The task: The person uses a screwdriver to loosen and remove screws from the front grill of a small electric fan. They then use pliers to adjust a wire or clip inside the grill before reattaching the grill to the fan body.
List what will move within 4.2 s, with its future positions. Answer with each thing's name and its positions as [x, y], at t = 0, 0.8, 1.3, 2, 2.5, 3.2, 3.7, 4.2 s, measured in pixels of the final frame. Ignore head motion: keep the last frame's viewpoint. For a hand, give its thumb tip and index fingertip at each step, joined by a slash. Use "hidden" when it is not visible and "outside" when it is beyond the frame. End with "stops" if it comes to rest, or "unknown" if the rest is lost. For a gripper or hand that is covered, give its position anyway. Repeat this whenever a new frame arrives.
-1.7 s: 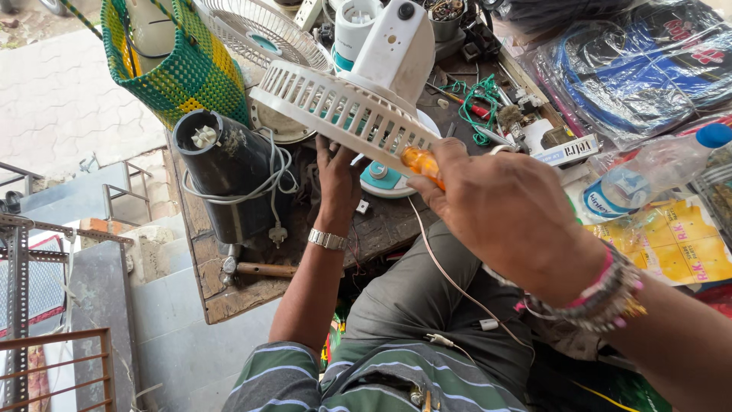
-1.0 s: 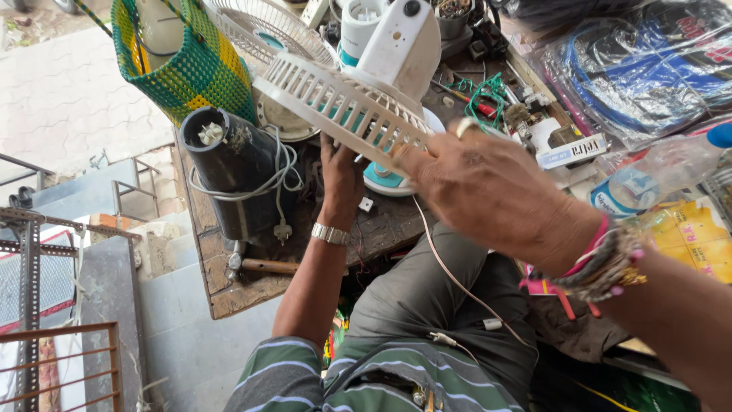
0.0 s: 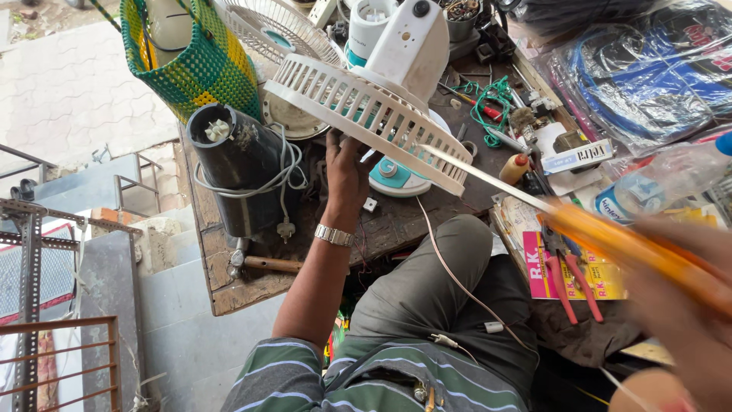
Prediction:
orange-handled screwdriver: [572, 221] [448, 209] [436, 195] [426, 192] [419, 179] [497, 301] [540, 303] [563, 258]
left hand: [354, 135]/[350, 121] [361, 136]/[349, 123] [362, 135]/[346, 117] [362, 135]/[347, 120] [362, 135]/[349, 119] [426, 253]/[420, 228] [457, 281]/[456, 268] [449, 255]/[448, 232]
right hand: [587, 255]/[603, 216] [449, 238]/[461, 207] [430, 218]/[445, 186] [417, 215]/[439, 182] [422, 219]/[421, 180] [530, 335]/[534, 306] [589, 336]/[592, 304] [551, 272]/[563, 249]

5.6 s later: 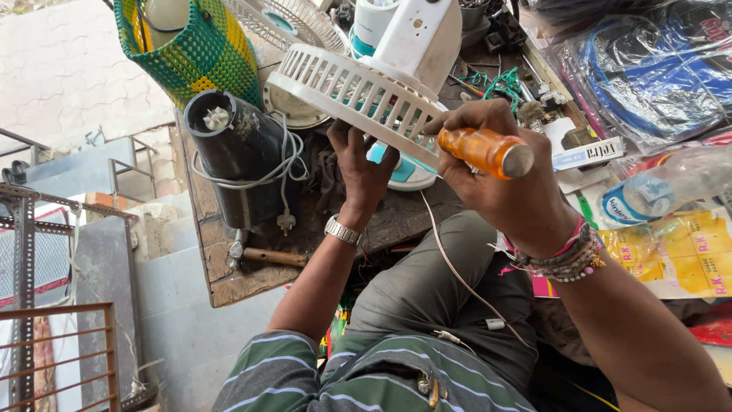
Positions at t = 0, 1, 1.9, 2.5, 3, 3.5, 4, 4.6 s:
orange-handled screwdriver: [463, 143] [478, 134] [478, 132] [479, 134] [480, 146] [477, 138] [460, 145] [439, 135]
right hand: [436, 152]/[455, 122] [445, 143]/[457, 128] [443, 141]/[467, 119] [444, 144]/[460, 126] [452, 171]/[451, 130] [442, 159]/[517, 103] [464, 187]/[472, 155] [443, 165]/[438, 128]

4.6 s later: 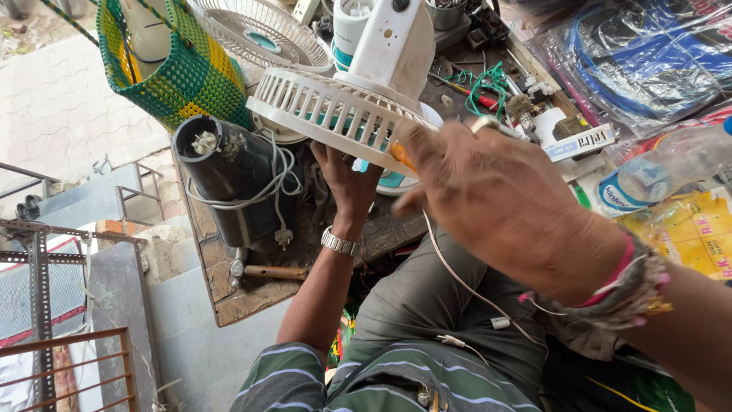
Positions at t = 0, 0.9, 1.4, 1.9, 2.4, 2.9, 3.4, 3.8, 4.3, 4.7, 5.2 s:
orange-handled screwdriver: [400, 152] [403, 147] [404, 143] [457, 166] [552, 200] [468, 166] stops
white table fan with rear grill: [366, 97] [366, 97] [366, 97] [366, 97] [366, 97] [366, 97] [366, 97] [366, 97] [366, 97] [393, 97] [395, 96]
teal plastic fan blade: [351, 126] [351, 126] [351, 126] [353, 135] [351, 160] [313, 186] [152, 145] [225, 70] [326, 180] stops
left hand: [386, 153]/[349, 123] [381, 149]/[343, 122] [381, 152]/[341, 121] [383, 154]/[342, 125] [362, 165]/[327, 153] [316, 197]/[295, 172] [226, 139]/[215, 121] [217, 72]/[217, 60] [201, 84]/[194, 48] [348, 110]/[314, 59] [347, 84]/[338, 50]
right hand: [413, 178]/[406, 141] [402, 168]/[426, 149] [411, 170]/[373, 143] [504, 208]/[489, 166] [558, 219]/[570, 210] [474, 189]/[473, 170] [441, 216]/[443, 201] [442, 214]/[442, 205] [434, 209]/[448, 188] [480, 141]/[479, 135] [409, 195]/[418, 174]

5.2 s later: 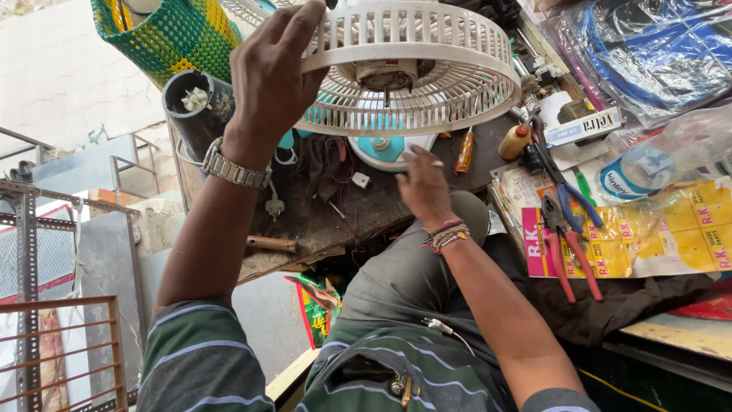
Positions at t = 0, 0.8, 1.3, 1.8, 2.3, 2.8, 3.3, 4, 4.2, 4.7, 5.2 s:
white table fan with rear grill: [387, 66] [384, 70] [381, 66] [367, 68] [375, 70] [382, 80] stops
left hand: [330, 43]/[319, 2] [318, 46]/outside [363, 84]/[374, 79] [355, 68]/[360, 65] [363, 69]/[369, 73] [380, 168]/[365, 157] [388, 190]/[383, 183] [327, 216]/[339, 204] [328, 215]/[335, 208] [333, 183]/[334, 166] [375, 170]/[371, 162]
right hand: [400, 175]/[410, 153] [406, 184]/[395, 153] [400, 181]/[393, 151] [397, 182]/[390, 154] [397, 177]/[395, 163] [410, 165]/[411, 159] [418, 157]/[420, 154] [412, 161]/[413, 159] [408, 165]/[410, 163] [403, 175]/[404, 170] [429, 172]/[414, 153]

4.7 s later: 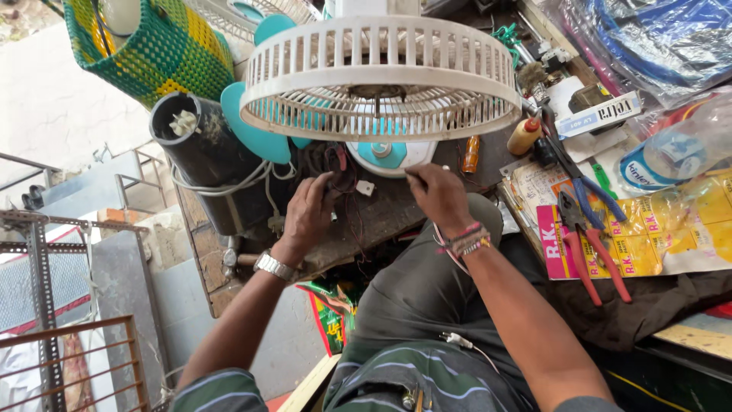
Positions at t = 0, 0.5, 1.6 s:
white table fan with rear grill: [379, 82] [379, 82] [432, 60]
metal T-handle socket wrench: [391, 173] [399, 173] [425, 94]
left hand: [333, 194]/[332, 176] [376, 179]/[371, 170] [458, 36]/outside
right hand: [408, 178]/[408, 173] [435, 178]/[417, 157] [437, 107]/[424, 106]

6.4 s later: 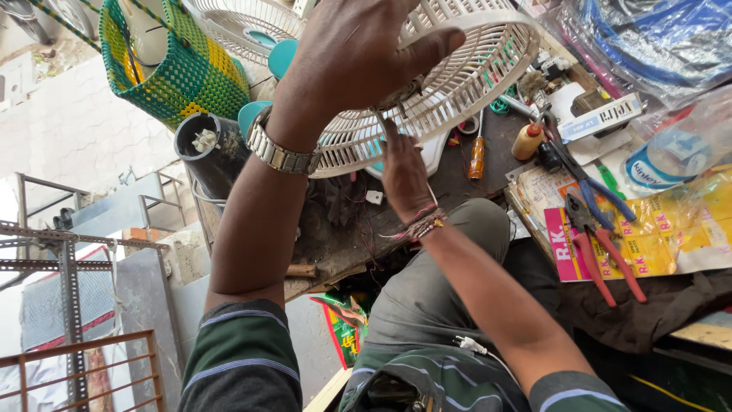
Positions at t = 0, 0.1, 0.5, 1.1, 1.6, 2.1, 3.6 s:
white table fan with rear grill: hidden [421, 94] [377, 93] stops
metal T-handle socket wrench: [382, 121] [383, 128] [384, 139] [365, 141] [359, 139] [360, 140] [347, 139]
right hand: [388, 142]/[392, 125] [389, 153]/[387, 119] [388, 167]/[403, 128] [418, 147]/[404, 148] [387, 148]/[400, 137] [400, 145]/[407, 140] [403, 192]/[414, 166]

